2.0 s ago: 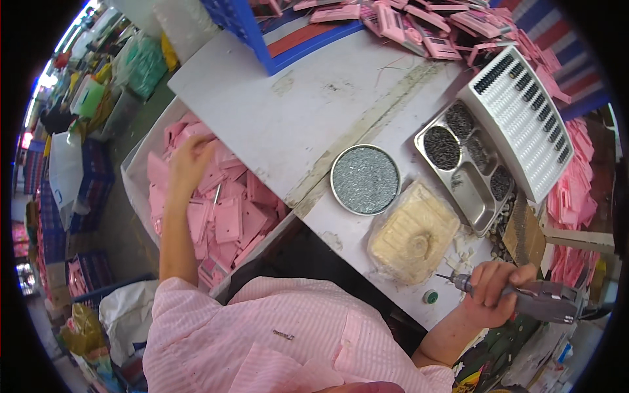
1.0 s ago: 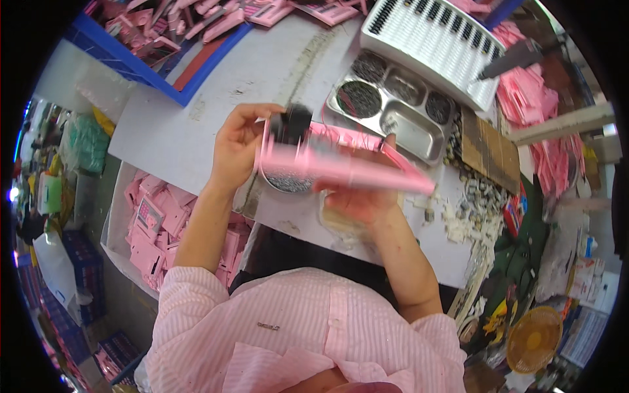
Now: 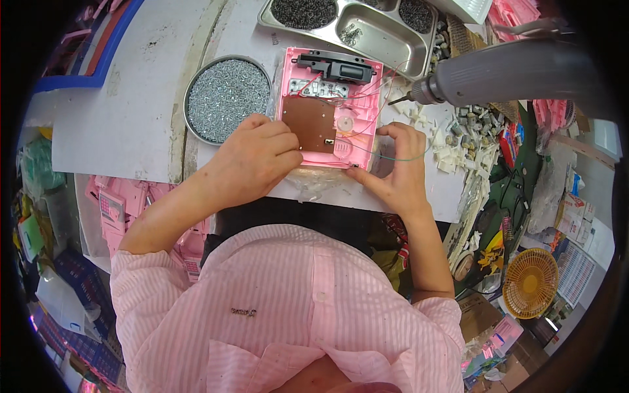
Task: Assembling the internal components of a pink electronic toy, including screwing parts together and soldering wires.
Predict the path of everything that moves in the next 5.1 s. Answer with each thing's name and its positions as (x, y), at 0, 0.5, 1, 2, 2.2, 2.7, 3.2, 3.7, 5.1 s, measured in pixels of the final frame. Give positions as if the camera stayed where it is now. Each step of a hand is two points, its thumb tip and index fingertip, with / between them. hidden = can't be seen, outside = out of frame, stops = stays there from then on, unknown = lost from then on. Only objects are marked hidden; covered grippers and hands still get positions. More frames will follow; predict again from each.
left hand: (289, 167)/(295, 160) (301, 173)/(300, 162) (338, 191)/(350, 180) (317, 192)/(328, 182) (292, 168)/(286, 167) (275, 219)/(278, 208) (284, 178)/(286, 167) (287, 186)/(286, 175) (279, 182)/(279, 168)
right hand: (351, 170)/(382, 130) (382, 109)/(383, 95) (399, 158)/(400, 133) (347, 183)/(335, 162) (335, 183)/(327, 161) (290, 176)/(292, 164) (485, 29)/(482, 27) unknown

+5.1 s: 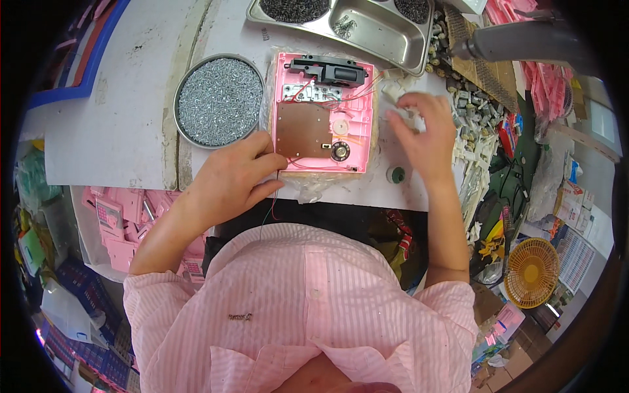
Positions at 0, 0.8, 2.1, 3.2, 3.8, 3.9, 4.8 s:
white plastic latch: (405, 114) (447, 120) (357, 130) stops
small metal solenoid: hidden hidden hidden hidden (420, 153) (425, 152) (428, 168)
left hand: (279, 183)/(279, 168) (380, 1)/outside (319, 158)/(330, 139) (319, 154)/(346, 130) (415, 162)/(412, 150) (420, 163)/(418, 151) (467, 53)/(470, 41)
right hand: (388, 120)/(397, 106) (435, 123)/(445, 108) (377, 141)/(374, 125) (426, 79)/(438, 75) (427, 165)/(431, 145) (427, 167)/(432, 149) (432, 176)/(432, 169)

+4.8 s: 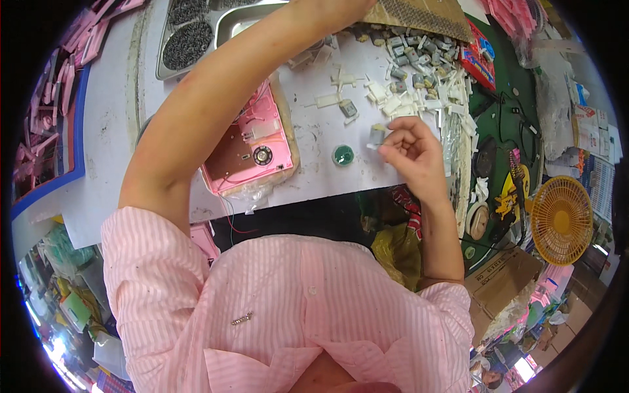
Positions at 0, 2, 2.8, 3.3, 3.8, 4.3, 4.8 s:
small metal solenoid: (378, 136) (286, 183) (313, 131) (315, 121) (271, 101) (267, 102) hidden
left hand: outside (269, 186)/(264, 178) (243, 126)/(240, 123) (264, 113)/(262, 104) (217, 120)/(214, 115) (228, 112)/(226, 104) (226, 124)/(215, 102)
right hand: (385, 143)/(384, 135) (286, 195)/(284, 171) (320, 143)/(315, 122) (316, 138)/(311, 113) (279, 110)/(274, 93) (278, 105)/(275, 89) (255, 112)/(254, 106)

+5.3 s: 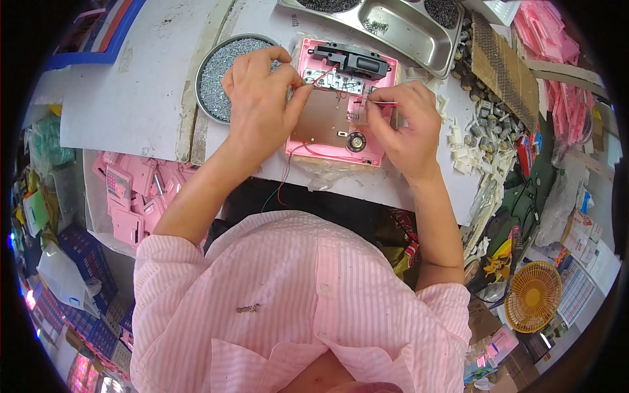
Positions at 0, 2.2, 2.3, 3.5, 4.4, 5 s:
left hand: (298, 86)/(298, 78) (366, 101)/(368, 95) (366, 101)/(369, 95) (369, 99)/(369, 93) (373, 95)/(369, 91) (373, 96)/(370, 91)
right hand: (372, 106)/(374, 100) (418, 161)/(433, 156) (418, 161)/(433, 156) (432, 159)/(447, 154) (418, 149)/(432, 145) (420, 148)/(434, 142)

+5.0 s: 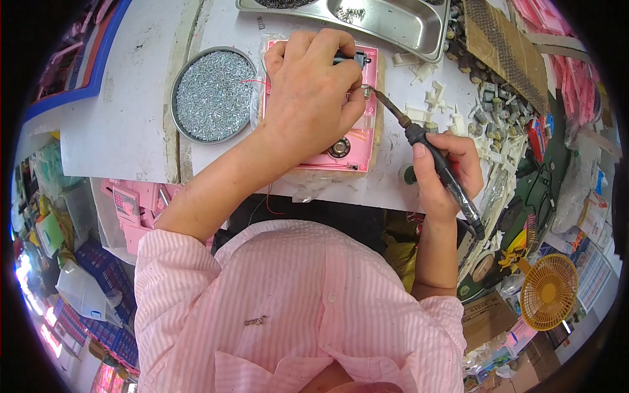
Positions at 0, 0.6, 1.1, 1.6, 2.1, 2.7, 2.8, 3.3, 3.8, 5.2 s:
black soldering iron: (434, 160) (444, 160) (453, 159) (436, 162) (432, 160) (443, 160) (445, 161) (447, 163) (438, 164) (444, 160)
left hand: (355, 92)/(350, 87) (355, 93)/(350, 86) (360, 94)/(354, 82) (353, 94)/(349, 91) (351, 95)/(351, 88) (353, 94)/(351, 88) (353, 94)/(351, 89) (352, 93)/(350, 88) (349, 95)/(348, 89) (324, 96)/(319, 73)
right hand: (414, 145)/(430, 137) (425, 146)/(441, 138) (436, 144)/(454, 139) (416, 149)/(433, 142) (411, 147)/(428, 139) (424, 148)/(440, 142) (426, 148)/(442, 141) (427, 150)/(443, 143) (413, 152)/(432, 143) (423, 147)/(442, 139)

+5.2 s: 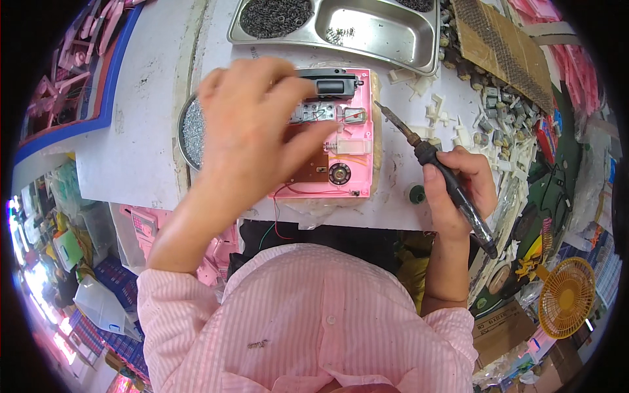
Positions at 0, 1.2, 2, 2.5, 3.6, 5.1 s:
black soldering iron: (444, 179) (431, 182) (446, 181) (444, 180) (415, 134) (411, 166)
left hand: (319, 125)/(310, 103) (350, 115)/(345, 112) unknown
right hand: (422, 167)/(442, 157) (405, 173)/(424, 163) (423, 173)/(442, 162) (421, 173)/(440, 162) (386, 137)/(405, 91) (379, 149)/(395, 132)

